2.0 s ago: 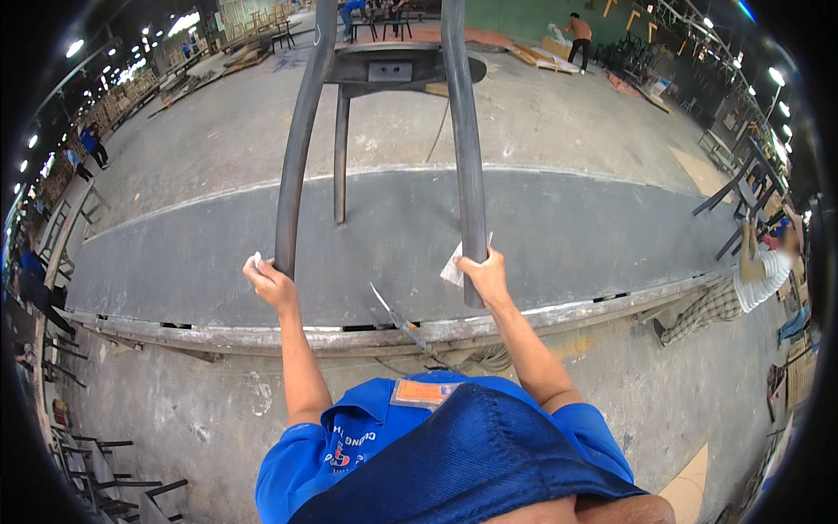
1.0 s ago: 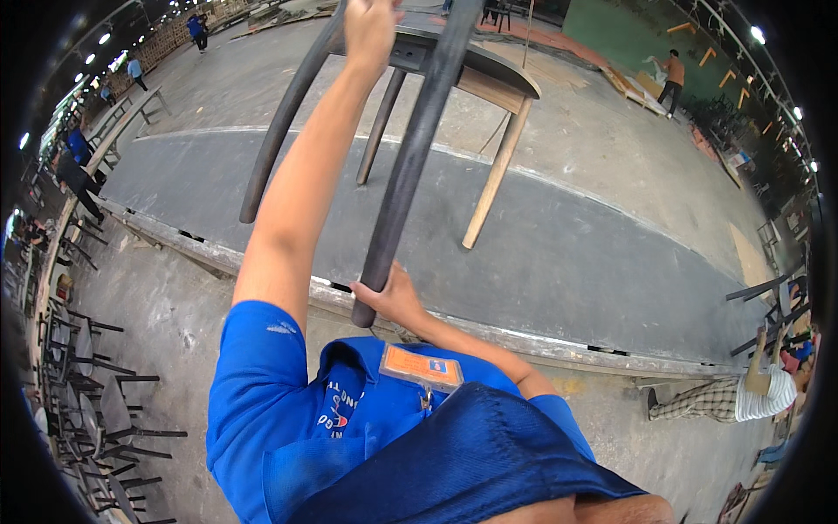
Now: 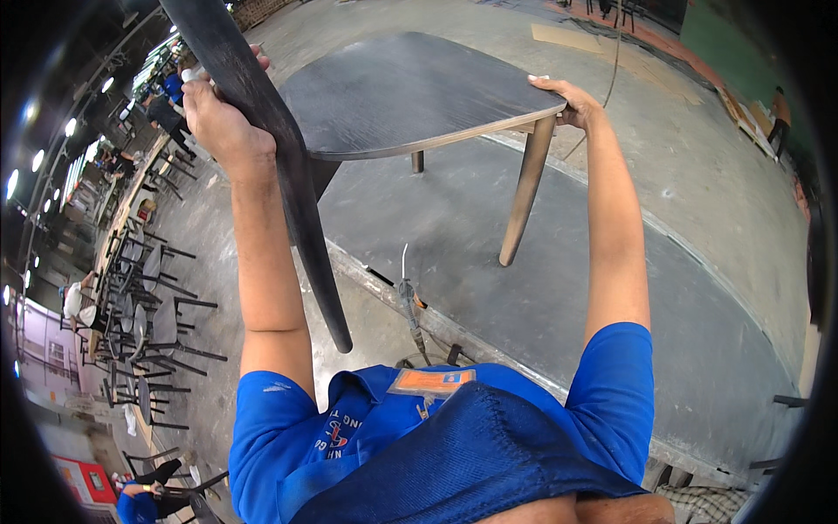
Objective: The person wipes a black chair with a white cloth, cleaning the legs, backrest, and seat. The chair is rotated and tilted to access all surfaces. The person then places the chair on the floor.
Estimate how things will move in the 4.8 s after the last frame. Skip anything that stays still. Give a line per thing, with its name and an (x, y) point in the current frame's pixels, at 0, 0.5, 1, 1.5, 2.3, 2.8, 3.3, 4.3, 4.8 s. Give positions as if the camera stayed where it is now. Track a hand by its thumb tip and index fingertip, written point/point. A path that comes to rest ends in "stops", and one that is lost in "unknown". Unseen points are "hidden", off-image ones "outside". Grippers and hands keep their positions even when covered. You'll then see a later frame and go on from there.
black wooden chair: (399, 92) (413, 94) (352, 141) (354, 192) (355, 173) (368, 179) (431, 192) (360, 152) (363, 149)
white cloth: (540, 79) (580, 119) (554, 186) (584, 160) (493, 120) (555, 143) (582, 124) (525, 131) (512, 141)
white chalk stick: (192, 75) hidden hidden hidden (461, 156) hidden hidden hidden hidden
air blow gun with hose: (409, 296) (409, 296) (409, 296) (409, 296) (409, 296) (409, 296) (427, 300) (269, 294) (259, 183)
left hand: (189, 78)/(222, 56) (228, 71)/(250, 58) (221, 136)/(235, 127) (232, 195)/(243, 185) (449, 164)/(460, 154) (382, 208)/(370, 187) (425, 324)/(417, 315) (268, 312)/(272, 293) (253, 191)/(254, 183)
right hand: (536, 76)/(540, 92) (551, 113)/(553, 120) (508, 187)/(531, 184) (519, 144)/(577, 167) (464, 159)/(487, 137) (531, 146)/(529, 148) (553, 128)/(563, 139) (501, 122)/(507, 145) (489, 131)/(494, 153)

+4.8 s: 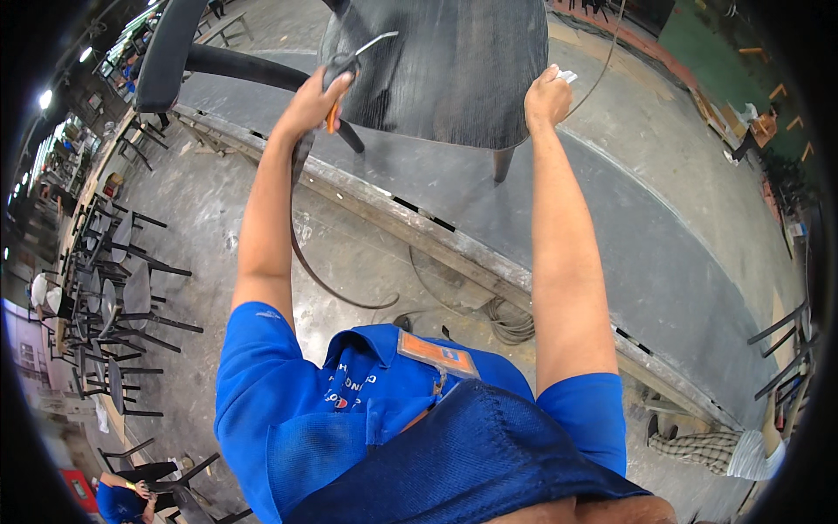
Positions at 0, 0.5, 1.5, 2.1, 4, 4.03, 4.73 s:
black wooden chair: (439, 65) (431, 63) (421, 67) (424, 78) (411, 74) stops
white cloth: (564, 76) (563, 72) (562, 58) (566, 59) (536, 87) stops
air blow gun with hose: (340, 72) (346, 11) (342, 224) (404, 197) (393, 197) stops
left hand: (344, 71)/(329, 75) (368, 4)/(343, 8) (358, 221)/(360, 229) (415, 200)/(401, 195) outside outside outside
right hand: (552, 66)/(546, 85) (549, 63)/(545, 81) (544, 52)/(542, 69) (556, 54)/(548, 67) (513, 78)/(512, 98) (513, 78)/(512, 98) (512, 74)/(528, 102)

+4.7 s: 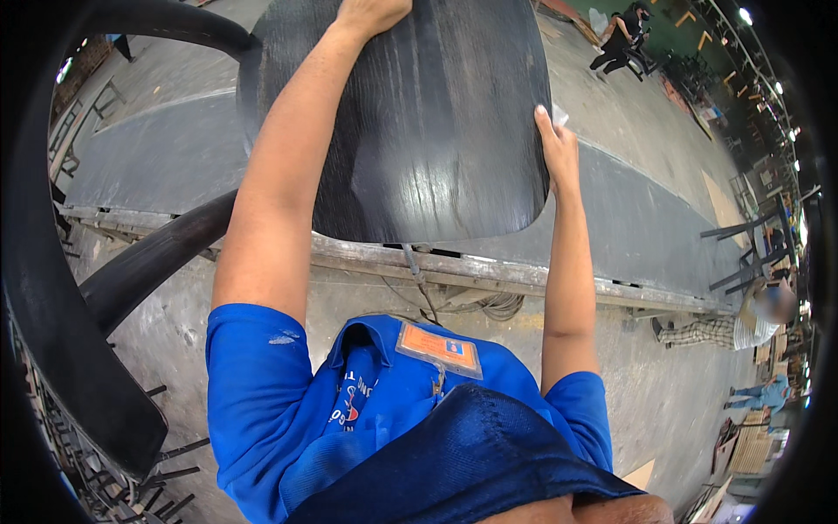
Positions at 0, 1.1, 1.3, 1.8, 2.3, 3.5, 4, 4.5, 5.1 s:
black wooden chair: (399, 111) (370, 108) (364, 115) (372, 103) (369, 85) (332, 82) (367, 107) (362, 116) (339, 103)
white cloth: (559, 117) (502, 7) (497, 5) (497, 11) (499, 8) (499, 27) (494, 30) (491, 17) outside
white chalk stick: hidden (387, 172) (342, 170) (360, 121) (405, 164) outside outside (432, 20) (145, 375)
left hand: outside (383, 174)/(382, 148) (349, 174)/(342, 154) (362, 127)/(355, 101) (398, 168)/(394, 141) outside outside (430, 25)/(432, 7) (140, 374)/(119, 348)
right hand: (538, 106)/(539, 126) outside/(499, 11) outside/(495, 8) (476, 1)/(484, 20) outside/(492, 18) (490, 18)/(482, 43) (484, 21)/(475, 51) (477, 8)/(477, 31) outside/(469, 4)

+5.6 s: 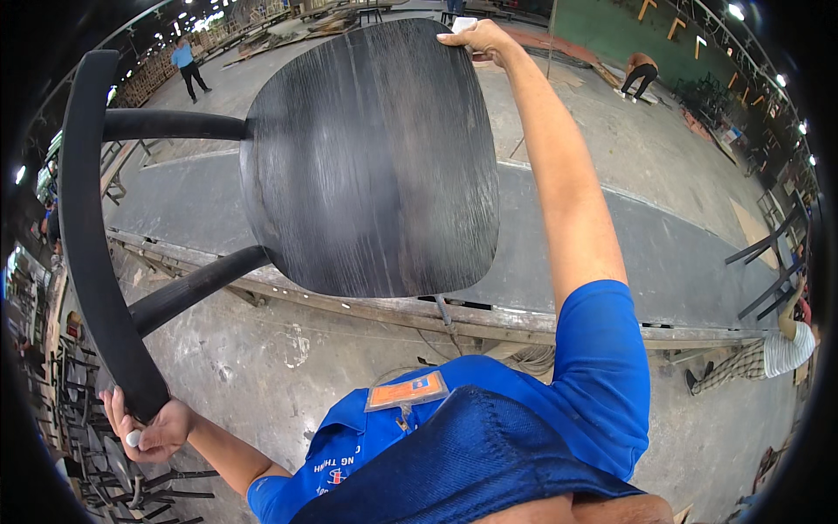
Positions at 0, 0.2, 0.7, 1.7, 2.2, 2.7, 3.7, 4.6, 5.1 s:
black wooden chair: (371, 160) (370, 158) (363, 170) (356, 141) (339, 142) (348, 125) (346, 142) (339, 153) (343, 149)
white cloth: (463, 25) (462, 25) (467, 49) (476, 96) (473, 93) (469, 71) (450, 100) (440, 106) (437, 95)
white chalk stick: (134, 438) (120, 435) (108, 421) hidden hidden hidden hidden hidden hidden
left hand: (137, 445)/(118, 415) (120, 439)/(110, 408) (109, 422)/(105, 388) unknown
right hand: (436, 39)/(451, 41) (440, 43)/(453, 39) (430, 33)/(446, 38) (456, 99)/(469, 112) (453, 94)/(468, 107) (441, 81)/(462, 85) (422, 100)/(431, 112) (410, 111)/(417, 122) (410, 97)/(418, 109)

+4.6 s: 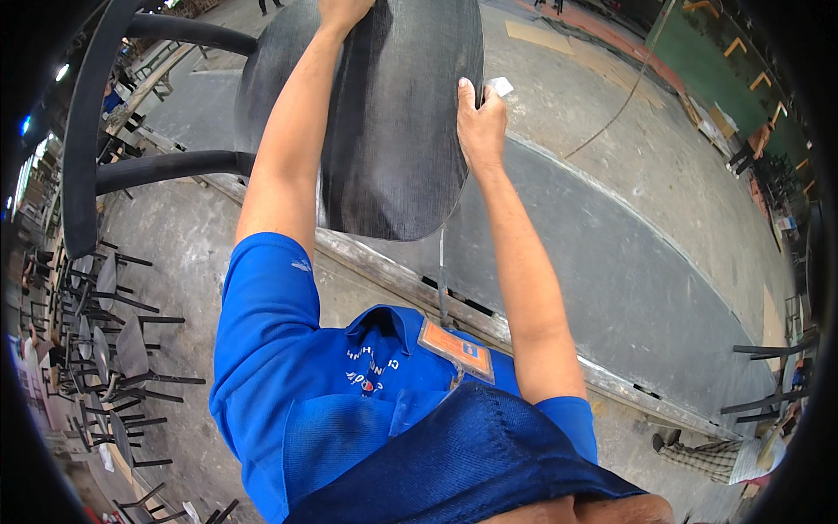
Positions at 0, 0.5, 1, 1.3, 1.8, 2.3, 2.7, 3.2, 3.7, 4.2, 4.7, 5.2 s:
black wooden chair: (367, 111) (375, 107) (368, 81) (355, 94) (343, 99) (344, 91) (342, 91) (339, 102) (340, 97) (337, 93) (329, 95) (330, 94)
white cloth: (500, 86) (500, 72) (507, 62) (496, 71) (481, 80) (476, 67) (473, 62) (461, 68) (457, 58) (453, 52) (447, 51) (444, 49)
white chalk stick: hidden hidden (181, 105) (105, 146) (171, 86) (230, 50) (137, 138) (102, 229) (110, 205) (115, 248) hidden hidden
left hand: outside outside (179, 111)/(173, 101) (105, 145)/(94, 148) (129, 41)/(119, 37) (233, 50)/(225, 47) (134, 142)/(123, 140) (102, 228)/(92, 230) (110, 203)/(97, 202) (117, 245)/(106, 248) (106, 143)/(95, 135) (94, 135)/(87, 138)
right hand: (462, 83)/(469, 97) (467, 66)/(474, 82) (477, 53)/(478, 68) (466, 64)/(469, 70) (451, 77)/(451, 84) (449, 62)/(447, 79) (444, 56)/(445, 74) (430, 66)/(435, 75) (423, 55)/(427, 75) (417, 51)/(417, 69) stops

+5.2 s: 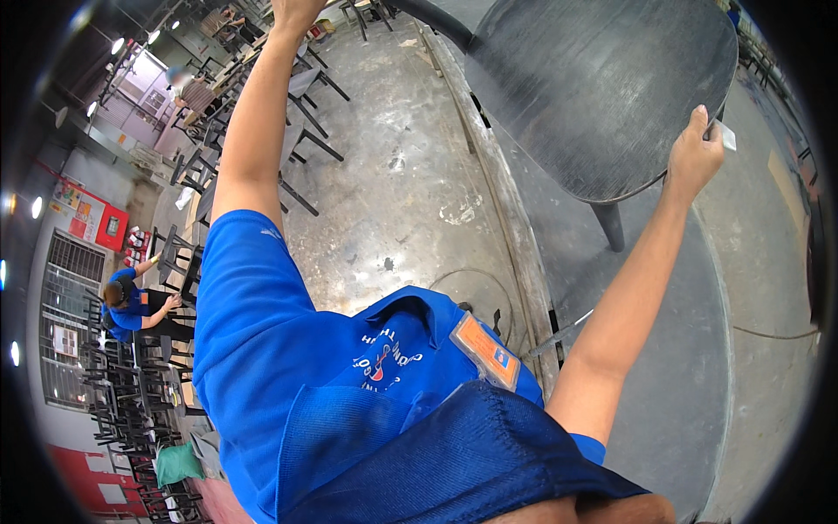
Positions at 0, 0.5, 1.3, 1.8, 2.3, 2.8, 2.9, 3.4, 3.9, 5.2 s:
black wooden chair: (600, 85) (597, 88) (591, 77) (480, 91) (338, 193) (273, 178) (257, 206) (214, 271) (237, 273) (260, 274)
white cloth: (727, 136) (727, 134) (719, 136) hidden hidden hidden (340, 97) (253, 189) (267, 226) (321, 259)
white chalk stick: hidden hidden (348, 40) (316, 92) (250, 252) (222, 312) (211, 331) hidden hidden hidden
left hand: outside outside (346, 40)/(357, 33) (311, 95)/(317, 90) (248, 254)/(250, 250) (219, 317)/(220, 310) (210, 337)/(209, 329) (172, 379)/(177, 377) (183, 354)/(192, 353) (280, 364)/(282, 367)
right hand: (699, 108)/(688, 127) (701, 105)/(688, 122) (691, 110)/(692, 124) (661, 139)/(671, 155) (557, 209)/(593, 183) (359, 81)/(377, 80) (326, 111)/(342, 109) (246, 199)/(259, 201) (261, 234)/(271, 235) (319, 268)/(325, 246)

